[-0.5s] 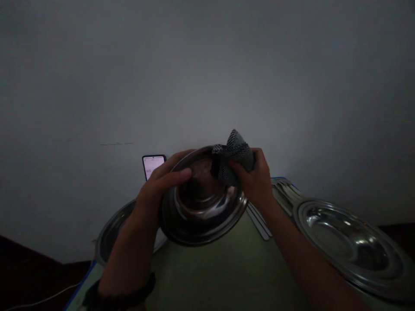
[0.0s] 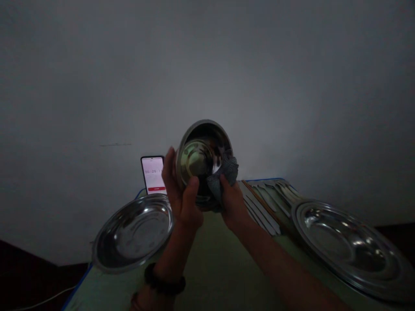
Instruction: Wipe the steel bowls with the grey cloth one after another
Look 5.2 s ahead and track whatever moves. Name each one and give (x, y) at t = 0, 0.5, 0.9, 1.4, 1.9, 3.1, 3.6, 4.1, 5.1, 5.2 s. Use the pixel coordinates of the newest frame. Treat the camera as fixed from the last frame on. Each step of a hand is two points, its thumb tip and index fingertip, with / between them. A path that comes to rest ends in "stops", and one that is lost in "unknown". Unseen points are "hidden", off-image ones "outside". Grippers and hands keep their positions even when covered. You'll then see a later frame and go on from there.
small steel bowl: (204, 164) (207, 217) (204, 205) (193, 161) (203, 178) (184, 159) (210, 167) (237, 175) (237, 182) (235, 182)
grey cloth: (223, 177) (227, 170) (230, 164) (218, 181) (236, 160) (248, 154) (251, 153) (234, 166) (228, 168) (224, 171)
left hand: (194, 174)/(172, 150) (193, 181)/(203, 177) (190, 177)/(202, 166) (166, 152)/(169, 143) (165, 153)/(177, 157) (150, 153)/(166, 145) unknown
right hand: (222, 171)/(220, 168) (226, 176)/(231, 174) (227, 166)/(238, 165) (223, 172)/(217, 169) (232, 160)/(232, 157) (253, 150)/(247, 148) (267, 150)/(251, 139) (215, 175)/(205, 161) (215, 182)/(218, 159) (208, 188)/(207, 164)

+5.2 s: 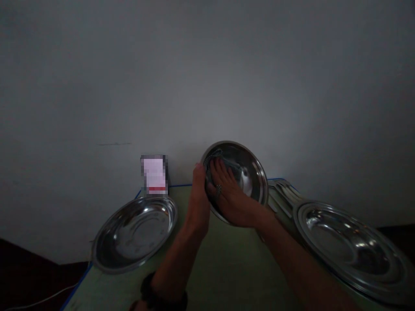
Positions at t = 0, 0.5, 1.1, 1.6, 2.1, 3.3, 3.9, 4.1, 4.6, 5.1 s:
small steel bowl: (235, 182) (194, 164) (196, 163) (213, 180) (216, 207) (210, 213) (220, 162) (225, 191) (221, 203) (207, 168)
grey cloth: (224, 171) (188, 205) (190, 192) (249, 171) (229, 168) (230, 166) (257, 166) (255, 156) (238, 162) (240, 171)
left hand: (199, 163)/(214, 161) (152, 146)/(174, 156) (154, 148)/(173, 154) (179, 160)/(183, 171) (197, 167)/(196, 191) (189, 166)/(192, 179) (190, 169)/(198, 167) (193, 167)/(199, 177) (192, 165)/(197, 180) (178, 174)/(185, 166)
right hand: (208, 188)/(207, 164) (194, 218)/(185, 192) (189, 208)/(183, 192) (244, 170)/(241, 183) (229, 166)/(231, 182) (231, 159)/(221, 173) (255, 148)/(243, 151) (250, 151)/(241, 162) (239, 156)/(230, 166) (245, 154)/(232, 156)

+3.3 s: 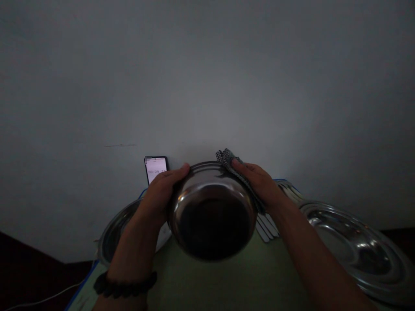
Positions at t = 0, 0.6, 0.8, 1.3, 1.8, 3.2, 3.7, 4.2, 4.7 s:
small steel bowl: (213, 212) (222, 162) (227, 190) (223, 202) (209, 169) (214, 179) (219, 184) (194, 167) (219, 183)
grey cloth: (232, 166) (258, 167) (256, 157) (239, 162) (242, 171) (264, 137) (232, 155) (210, 169) (220, 163)
left hand: (192, 166)/(195, 179) (193, 169)/(201, 167) (195, 167)/(202, 176) (194, 165)/(200, 180) (182, 174)/(188, 166) (199, 161)/(206, 184) (203, 162)/(205, 186) (162, 160)/(180, 151) (206, 163)/(221, 169)
right hand: (233, 160)/(223, 173) (257, 149)/(244, 151) (251, 152)/(243, 162) (240, 157)/(231, 166) (246, 154)/(234, 157) (247, 162)/(249, 135) (236, 157)/(226, 139) (211, 181)/(216, 152) (227, 169)/(215, 146)

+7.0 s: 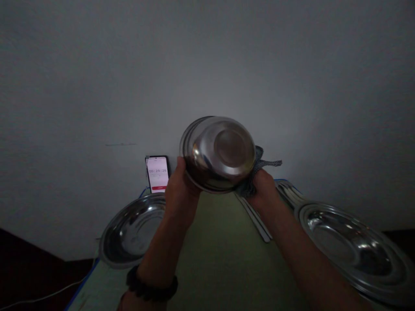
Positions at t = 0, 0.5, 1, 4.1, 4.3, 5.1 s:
small steel bowl: (217, 155) (215, 200) (210, 166) (213, 163) (215, 172) (209, 169)
grey cloth: (254, 171) (246, 165) (245, 174) hidden (262, 151) (240, 157)
left hand: (182, 156)/(195, 155) (186, 155)/(187, 175) (175, 162)/(183, 161) (176, 165)/(192, 159) (190, 159)/(202, 173) (167, 154)/(177, 160)
right hand: (242, 163)/(242, 161) (239, 166)/(237, 169) (235, 165)/(231, 167) unknown

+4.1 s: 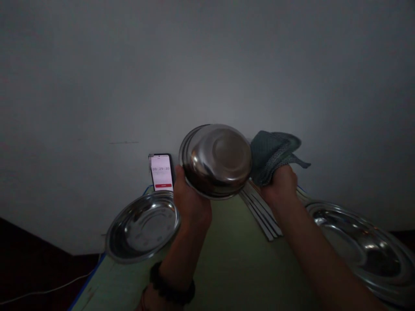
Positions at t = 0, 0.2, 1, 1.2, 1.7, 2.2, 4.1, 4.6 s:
small steel bowl: (215, 162) (217, 171) (211, 168) (200, 167) (232, 187) (214, 172) hidden hidden
grey cloth: hidden (266, 150) (243, 156) (217, 166) (225, 161) (253, 161) (202, 191) (227, 165)
left hand: (178, 163)/(193, 158) (192, 157)/(204, 171) (168, 153)/(179, 159) (172, 165)/(182, 157) (215, 163)/(230, 170) (170, 154)/(183, 164) unknown

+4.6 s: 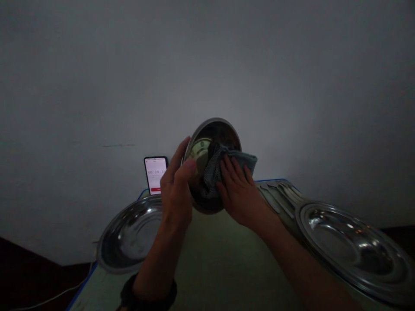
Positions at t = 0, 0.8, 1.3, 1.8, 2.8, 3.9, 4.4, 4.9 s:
small steel bowl: hidden (221, 176) (188, 162) hidden (208, 172) (202, 172) (230, 181) (260, 191)
grey cloth: (225, 168) (198, 188) (209, 182) (232, 162) (202, 197) (204, 196) (228, 232) (228, 232)
right hand: (218, 184)/(220, 163) (199, 210)/(185, 180) (205, 199)/(201, 183) (230, 174)/(235, 146) (200, 209)/(185, 195) (214, 212)/(193, 207) (259, 212)/(255, 205) (355, 229)/(346, 212)

